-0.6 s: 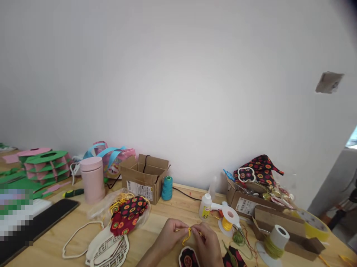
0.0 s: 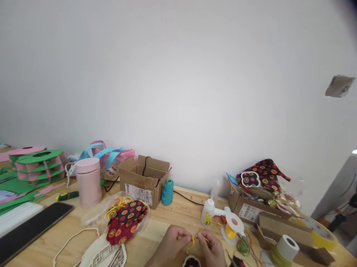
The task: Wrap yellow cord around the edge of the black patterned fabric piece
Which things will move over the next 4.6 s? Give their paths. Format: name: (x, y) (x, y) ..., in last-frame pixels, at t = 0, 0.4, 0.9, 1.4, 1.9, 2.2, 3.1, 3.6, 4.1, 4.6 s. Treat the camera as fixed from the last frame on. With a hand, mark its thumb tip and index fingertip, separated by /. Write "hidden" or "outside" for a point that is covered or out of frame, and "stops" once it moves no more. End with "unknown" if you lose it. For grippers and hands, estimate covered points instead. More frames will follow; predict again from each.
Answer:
left hand: (193, 235)/(193, 243) (190, 237)/(191, 238) (195, 241)/(193, 245) (192, 239)/(192, 242) (191, 236)/(187, 247) (191, 235)/(191, 243) (194, 237)/(194, 239) (194, 237)/(194, 240) (195, 233)/(195, 240) (190, 226)/(191, 233)
right hand: (198, 233)/(196, 241) (197, 235)/(196, 242) (198, 233)/(198, 242) (198, 234)/(198, 242) (198, 235)/(198, 243) (200, 232)/(199, 240) (202, 232)/(201, 239) (197, 236)/(194, 238) (190, 239)/(187, 248) (190, 246)/(190, 230)

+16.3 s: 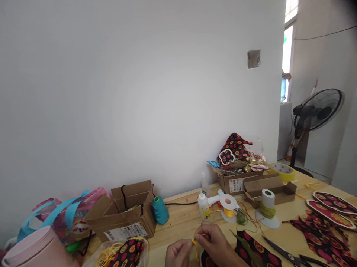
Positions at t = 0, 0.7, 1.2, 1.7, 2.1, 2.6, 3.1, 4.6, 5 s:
yellow cord: (194, 242) (193, 241) (195, 241) (192, 243) (195, 245) (195, 250) (196, 250) (195, 242) (196, 244)
left hand: (193, 239)/(197, 248) (192, 238)/(195, 245) (193, 238)/(196, 240) (191, 238)/(192, 246) (194, 243)/(196, 238) (195, 246)/(197, 243) (196, 247)/(199, 244) unknown

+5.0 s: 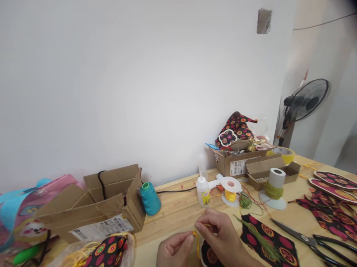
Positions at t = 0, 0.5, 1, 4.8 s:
right hand: (197, 222)/(197, 233) (198, 221)/(198, 232) (198, 226)/(197, 235) (204, 220)/(212, 225)

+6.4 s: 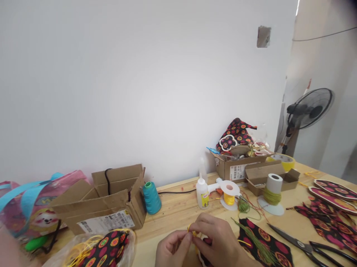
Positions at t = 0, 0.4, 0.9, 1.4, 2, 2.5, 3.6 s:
left hand: (195, 232)/(196, 235) (193, 232)/(193, 232) (191, 231)/(189, 228) (192, 234)/(187, 224) (193, 234)/(194, 234) (195, 236)/(195, 242) (198, 238)/(198, 238)
right hand: (195, 236)/(188, 236) (196, 236)/(187, 234) (195, 239)/(184, 232) (192, 233)/(188, 236) (197, 216)/(202, 232) (218, 195)/(223, 213) (197, 232)/(195, 240)

